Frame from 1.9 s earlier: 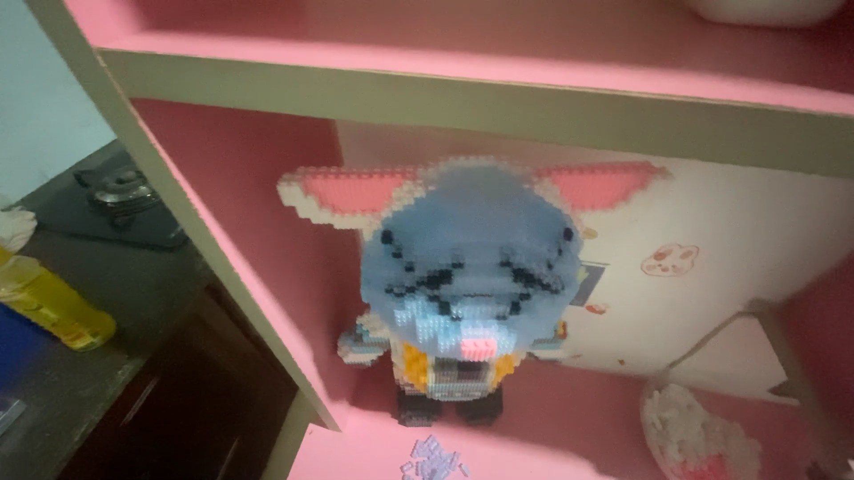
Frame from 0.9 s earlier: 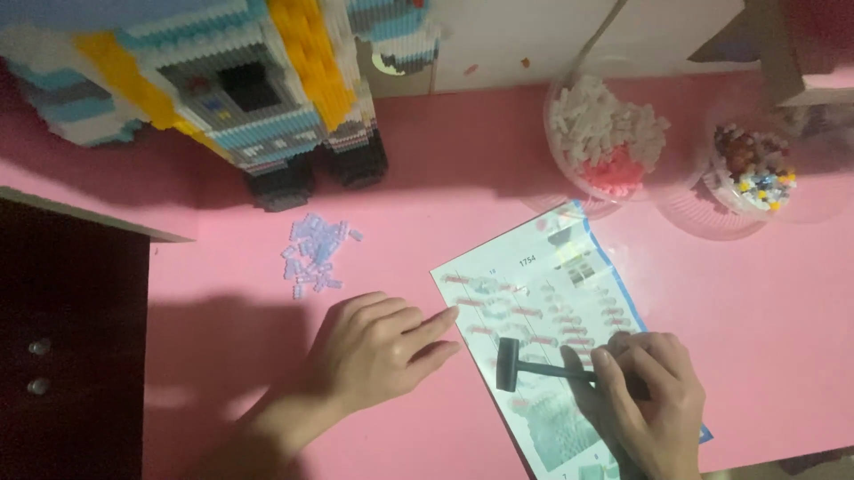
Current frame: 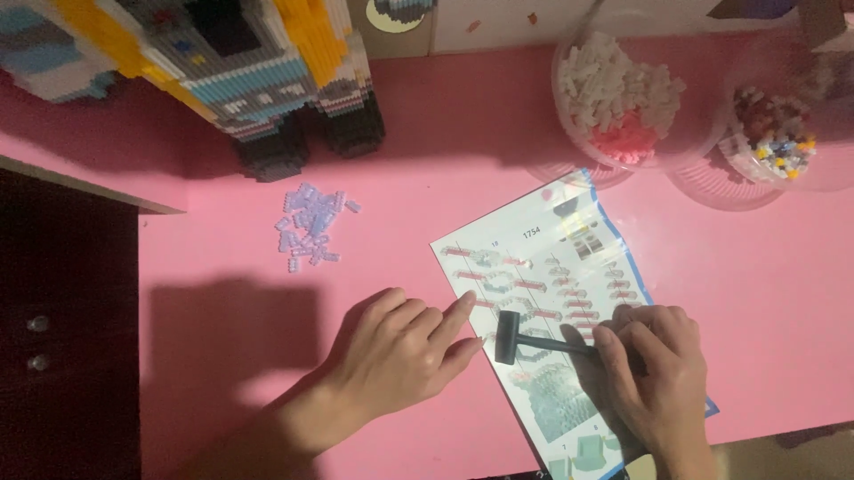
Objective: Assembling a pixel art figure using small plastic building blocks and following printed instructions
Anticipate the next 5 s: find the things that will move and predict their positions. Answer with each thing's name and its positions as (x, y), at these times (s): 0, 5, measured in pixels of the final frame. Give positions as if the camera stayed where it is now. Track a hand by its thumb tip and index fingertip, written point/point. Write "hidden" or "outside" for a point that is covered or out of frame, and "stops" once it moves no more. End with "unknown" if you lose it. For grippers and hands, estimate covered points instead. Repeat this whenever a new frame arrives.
left hand: (483, 336)/(472, 297) (447, 333)/(484, 303)
right hand: (605, 333)/(610, 348) (737, 224)/(717, 260)

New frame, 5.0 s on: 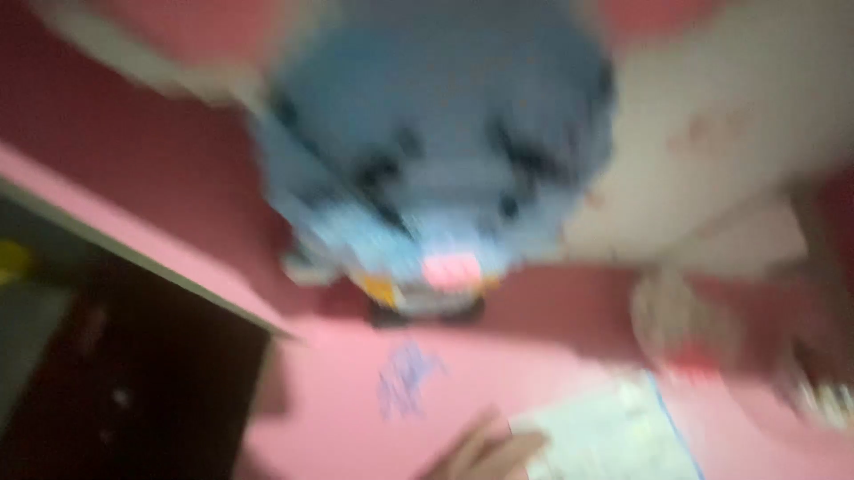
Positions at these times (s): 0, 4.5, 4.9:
left hand: outside outside/(533, 464) (463, 375)/(461, 330)
right hand: (809, 455)/outside (681, 479)/(702, 451) outside

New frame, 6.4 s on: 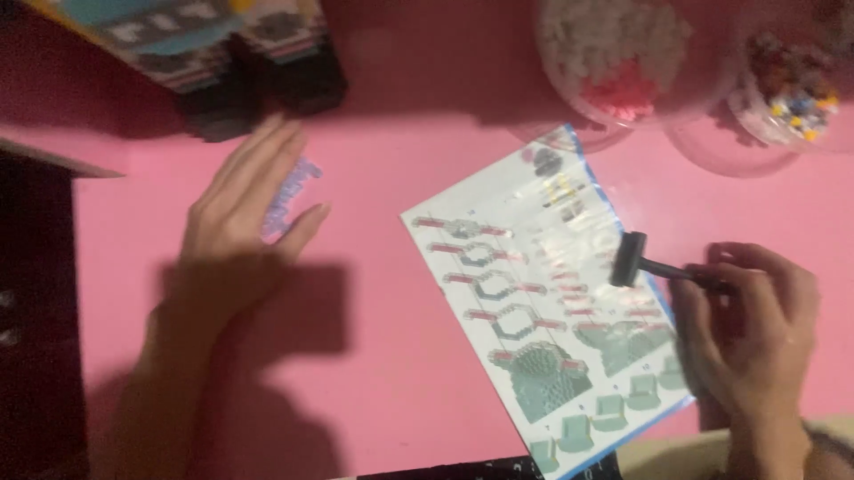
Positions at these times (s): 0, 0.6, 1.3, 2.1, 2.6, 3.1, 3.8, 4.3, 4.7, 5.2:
small black toy hammer: (664, 271) (668, 265) (680, 262) (674, 274) (685, 267) stops
long translucent purple block: hidden hidden hidden hidden hidden hidden (381, 262) (367, 250) (357, 240) (347, 230)
left hand: (320, 198)/(300, 137) (293, 191)/(274, 184) (358, 262)/(308, 292) (515, 305)/(493, 298) (285, 267)/(260, 242) (280, 280)/(275, 258) (360, 276)/(361, 266) (395, 267)/(388, 263) (353, 240)/(347, 244) (410, 292)/(417, 267)
right hand: (688, 281)/(705, 270) (691, 275)/(710, 258) (701, 272)/(725, 263) (720, 272)/(753, 249) (757, 265)/(770, 241) (512, 321)/(517, 289) (498, 292)/(505, 280) (494, 290)/(502, 280) (493, 303)/(497, 279) (504, 292)/(506, 281)

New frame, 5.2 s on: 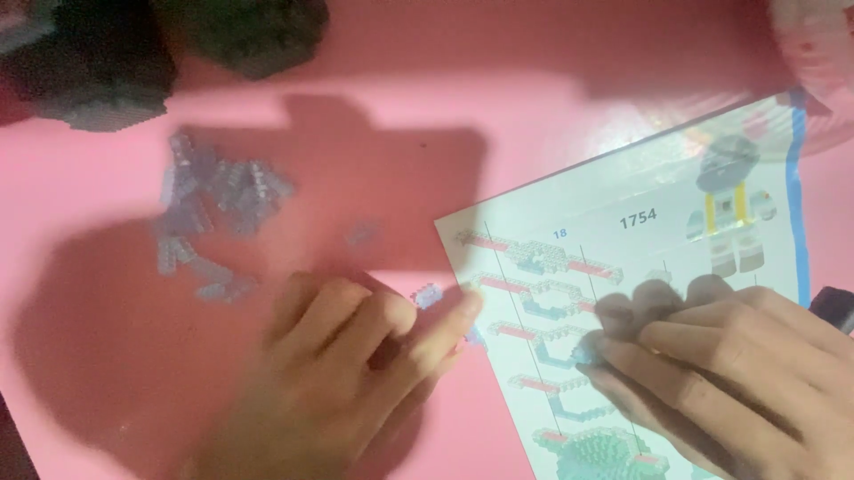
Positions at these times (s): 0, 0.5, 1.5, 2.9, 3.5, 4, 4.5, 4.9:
small translucent purple block: (475, 333) (496, 345) (552, 347) hidden hidden hidden hidden hidden
left hand: (447, 337)/(464, 301) (452, 352)/(483, 329) (553, 364)/(540, 315) (588, 435)/(532, 317) outside/(497, 347) outside/(533, 327) (596, 466)/(538, 333) (551, 395)/(539, 333)
right hand: (591, 347)/(602, 338) (580, 355)/(595, 343) (578, 354)/(582, 335) (544, 352)/(573, 353) (547, 375)/(551, 348) (542, 373)/(570, 375) (537, 394)/(574, 383) (545, 401)/(559, 381)

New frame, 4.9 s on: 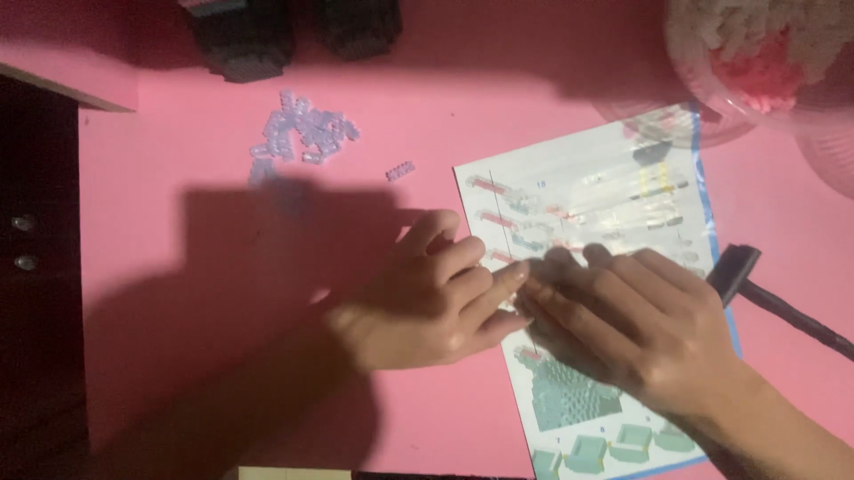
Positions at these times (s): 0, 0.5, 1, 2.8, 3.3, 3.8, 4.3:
clear tub of multicolored blocks: hidden outside outside (804, 317) (520, 52) (510, 27) (508, 38)
small translucent purple block: hidden hidden (554, 276) hidden (555, 298) stops
left hand: (532, 317)/(525, 265) (535, 306)/(526, 274) (527, 308)/(528, 276) (540, 325)/(531, 288) (547, 337)/(523, 301) stops
right hand: (527, 315)/(537, 292) (541, 298)/(549, 273) outside outside outside outside outside/(596, 48)

